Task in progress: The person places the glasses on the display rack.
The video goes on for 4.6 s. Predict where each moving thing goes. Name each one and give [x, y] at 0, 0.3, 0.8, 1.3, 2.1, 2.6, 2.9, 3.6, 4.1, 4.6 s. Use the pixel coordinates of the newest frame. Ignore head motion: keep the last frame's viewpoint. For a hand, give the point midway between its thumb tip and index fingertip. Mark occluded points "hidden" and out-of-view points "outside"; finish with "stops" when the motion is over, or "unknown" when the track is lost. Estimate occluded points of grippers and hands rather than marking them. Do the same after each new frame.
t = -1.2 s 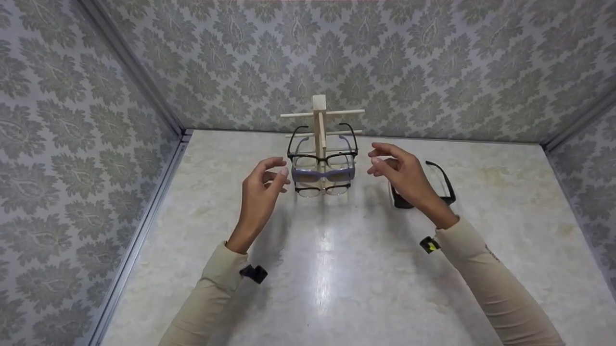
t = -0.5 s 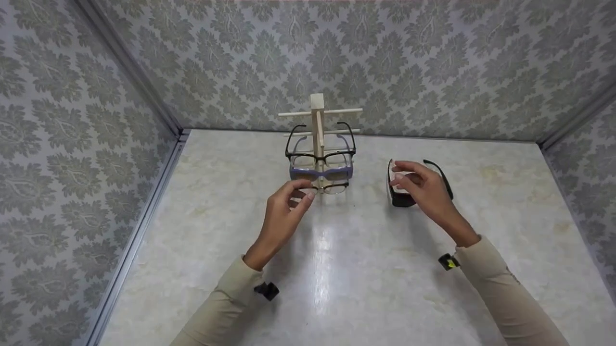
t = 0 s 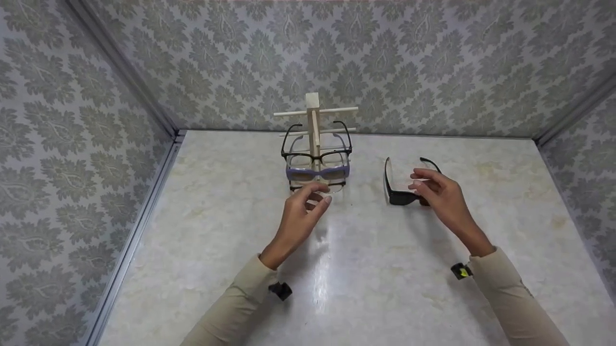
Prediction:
left hand: [325, 190] [336, 192] [352, 196] [364, 198] [381, 193] [382, 186] [387, 188] [386, 188] [381, 184] [377, 178]
right hand: [407, 175] [420, 179] [439, 184] [455, 187] [442, 190] [438, 187] [437, 186] [434, 188] [433, 185] [433, 180]

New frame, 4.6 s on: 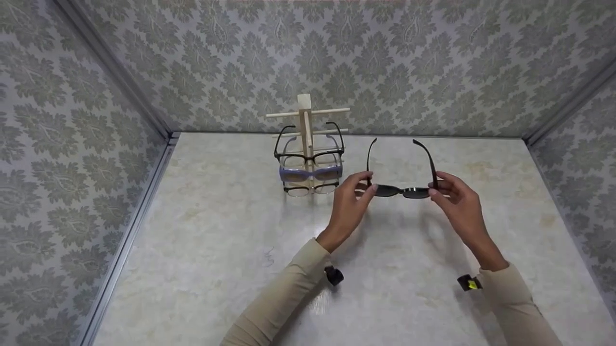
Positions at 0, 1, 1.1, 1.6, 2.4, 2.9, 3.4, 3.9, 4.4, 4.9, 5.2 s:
black sunglasses: [402, 185] [406, 166] [405, 163] [397, 152] [357, 137] [327, 135] [313, 136] [309, 135] stops
left hand: [370, 178] [369, 158] [369, 155] [359, 144] [314, 129] [284, 126] [272, 127] [268, 124] stops
right hand: [425, 179] [435, 159] [435, 157] [431, 145] [394, 126] [363, 122] [347, 125] [342, 123] stops

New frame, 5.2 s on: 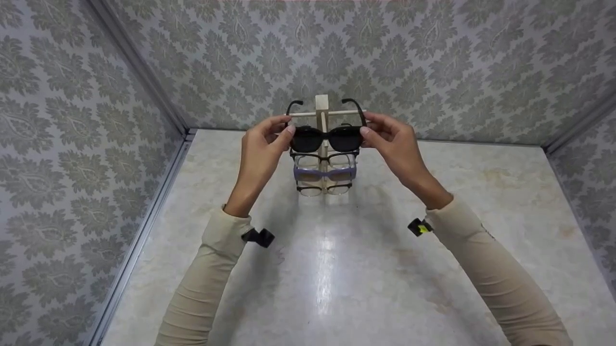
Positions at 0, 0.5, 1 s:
left hand: [287, 121] [283, 119] [276, 134]
right hand: [356, 122] [359, 123] [380, 139]

